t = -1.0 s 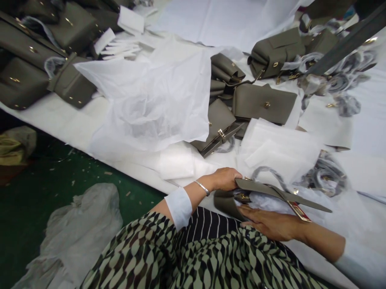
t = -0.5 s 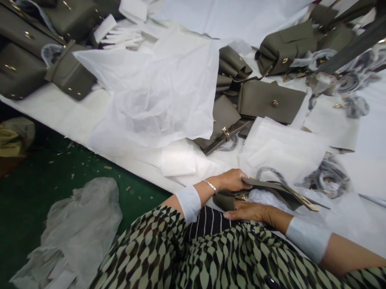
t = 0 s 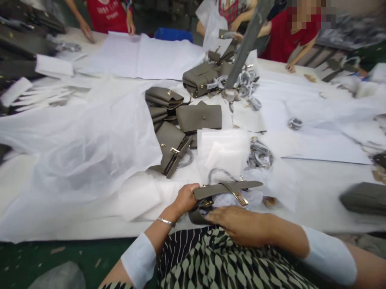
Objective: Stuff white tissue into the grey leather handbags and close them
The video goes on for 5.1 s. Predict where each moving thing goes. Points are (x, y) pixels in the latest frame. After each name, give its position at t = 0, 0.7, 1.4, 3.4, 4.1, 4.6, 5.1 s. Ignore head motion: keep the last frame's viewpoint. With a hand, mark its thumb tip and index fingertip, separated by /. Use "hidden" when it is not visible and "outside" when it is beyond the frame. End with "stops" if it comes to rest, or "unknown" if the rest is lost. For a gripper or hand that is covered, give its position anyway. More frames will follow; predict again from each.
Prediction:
crumpled white tissue stuffing: (226, 201) (230, 216) (227, 212) (229, 211) (226, 214) (229, 214) (230, 215)
left hand: (199, 195)/(198, 199) (223, 224)/(224, 200) (211, 213)/(218, 211) (227, 216)/(223, 206) (212, 220)/(220, 207) (222, 209)/(213, 219) (226, 226)/(224, 223)
right hand: (216, 233)/(205, 224) (242, 223)/(231, 202) (238, 205)/(229, 200) unknown

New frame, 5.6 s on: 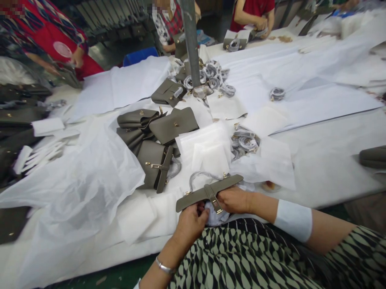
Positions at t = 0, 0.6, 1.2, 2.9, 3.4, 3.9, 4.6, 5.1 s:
grey leather handbag with wrapped handle: (209, 201) (207, 197) (209, 199) (212, 208) (209, 205) (208, 194) (206, 187) (170, 156)
crumpled white tissue stuffing: (216, 214) (216, 208) (218, 209) (233, 214) (227, 217) (218, 211) (223, 186) hidden
left hand: (206, 210)/(205, 207) (202, 211)/(206, 203) (200, 216)/(205, 198) (223, 217)/(228, 211) (222, 210)/(225, 201) (206, 193)/(210, 185) (217, 198)/(212, 191) (149, 142)/(152, 137)
right hand: (217, 203)/(219, 203) (221, 193)/(220, 193) (227, 196)/(227, 198) (242, 210)/(233, 212) (231, 212)/(227, 208) (228, 210)/(226, 211) (217, 146)/(216, 146) (176, 130)/(166, 117)

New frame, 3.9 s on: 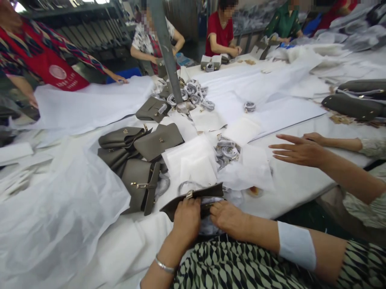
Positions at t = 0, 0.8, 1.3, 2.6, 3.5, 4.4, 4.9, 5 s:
grey leather handbag with wrapped handle: (196, 209) (192, 202) (155, 175) (155, 175) hidden (198, 198) (196, 195) (195, 196)
crumpled white tissue stuffing: (207, 225) (210, 198) hidden hidden hidden hidden hidden hidden
flat grey leather handbag: (159, 141) (159, 141) (155, 143) (215, 111) (317, 138) stops
grey leather handbag with loose flap: (121, 136) (121, 136) (121, 136) (199, 92) (210, 126) stops
left hand: (194, 208)/(198, 199) (206, 211)/(201, 204) (133, 163)/(135, 157) (196, 93)/(192, 93) unknown
right hand: (217, 222)/(216, 224) (200, 159)/(200, 159) (162, 146)/(151, 134) (221, 102)/(224, 101) (266, 162)/(269, 158) (202, 197)/(204, 189) (197, 177)/(191, 168) (187, 178)/(184, 171)

